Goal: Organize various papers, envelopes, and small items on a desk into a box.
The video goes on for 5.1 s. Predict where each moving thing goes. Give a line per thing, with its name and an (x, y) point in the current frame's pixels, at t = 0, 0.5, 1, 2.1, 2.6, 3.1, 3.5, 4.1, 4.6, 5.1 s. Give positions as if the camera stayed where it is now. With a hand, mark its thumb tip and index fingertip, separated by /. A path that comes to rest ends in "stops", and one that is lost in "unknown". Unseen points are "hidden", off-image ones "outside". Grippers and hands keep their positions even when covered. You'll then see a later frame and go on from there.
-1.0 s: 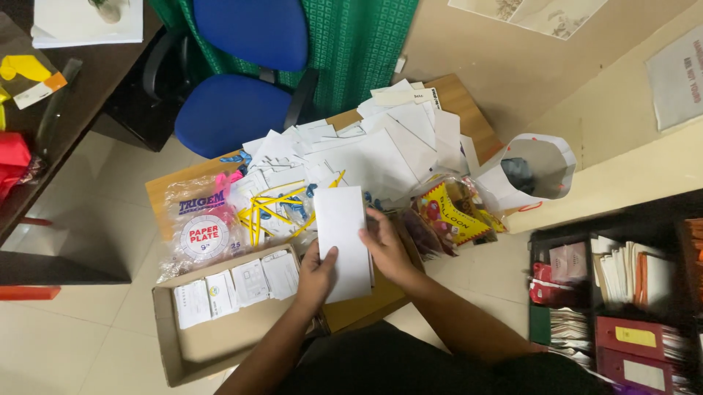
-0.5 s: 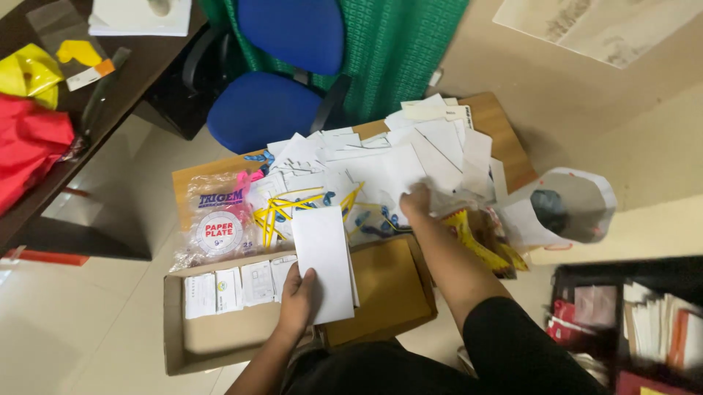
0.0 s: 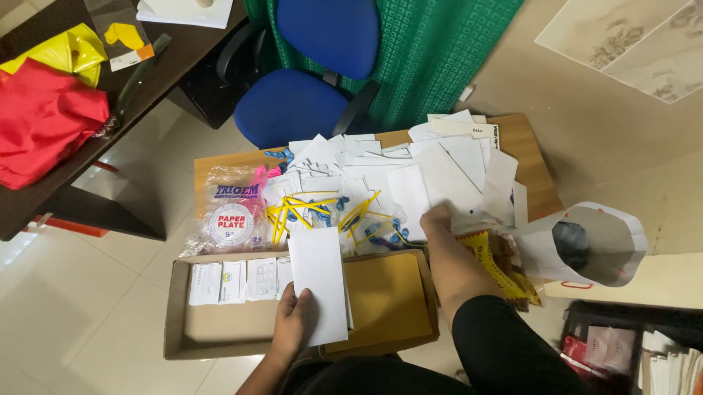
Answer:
stack of white envelopes: (319, 285) (335, 288) (366, 272) (371, 295) (386, 305) (387, 305) (391, 295) (358, 295) (367, 310) (359, 299)
single white envelope: (410, 199) (422, 161) (393, 312) (383, 296) (387, 304) (388, 304) (390, 293) (357, 297) stops
left hand: (306, 291)/(309, 279) (322, 288)/(330, 279) (357, 275)/(369, 276) (339, 275)/(361, 273) (359, 283)/(375, 290) (374, 306)/(380, 281) (347, 304)/(358, 290) (329, 297)/(328, 284) (334, 313)/(339, 306) (323, 289)/(331, 285)
right hand: (433, 191)/(436, 194) (436, 197)/(438, 196) (419, 288)/(433, 282) (401, 282)/(397, 269) (401, 289)/(401, 274) (399, 288)/(402, 270) (415, 278)/(424, 259) (392, 294)/(407, 273) (397, 304)/(401, 293) (398, 292)/(396, 284)

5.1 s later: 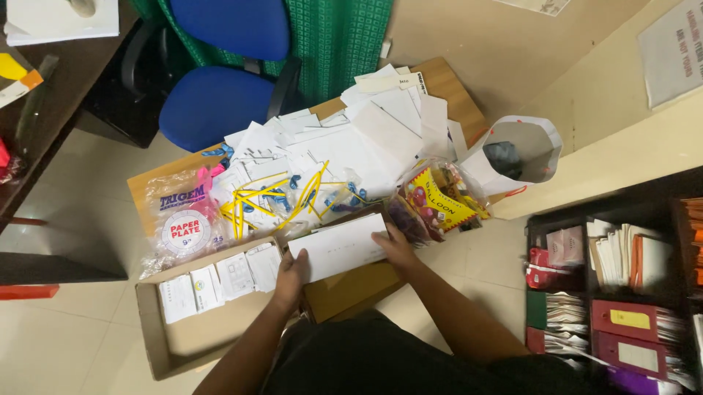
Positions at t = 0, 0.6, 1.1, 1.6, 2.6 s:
left hand: (304, 253)/(310, 248) (322, 281)/(327, 278) (315, 271)/(326, 271) (313, 274)/(327, 275) (300, 219)/(300, 208)
right hand: (373, 233)/(370, 229) (364, 239)/(361, 234) (359, 233)/(358, 226) (364, 243)/(365, 232) (355, 160)/(356, 144)

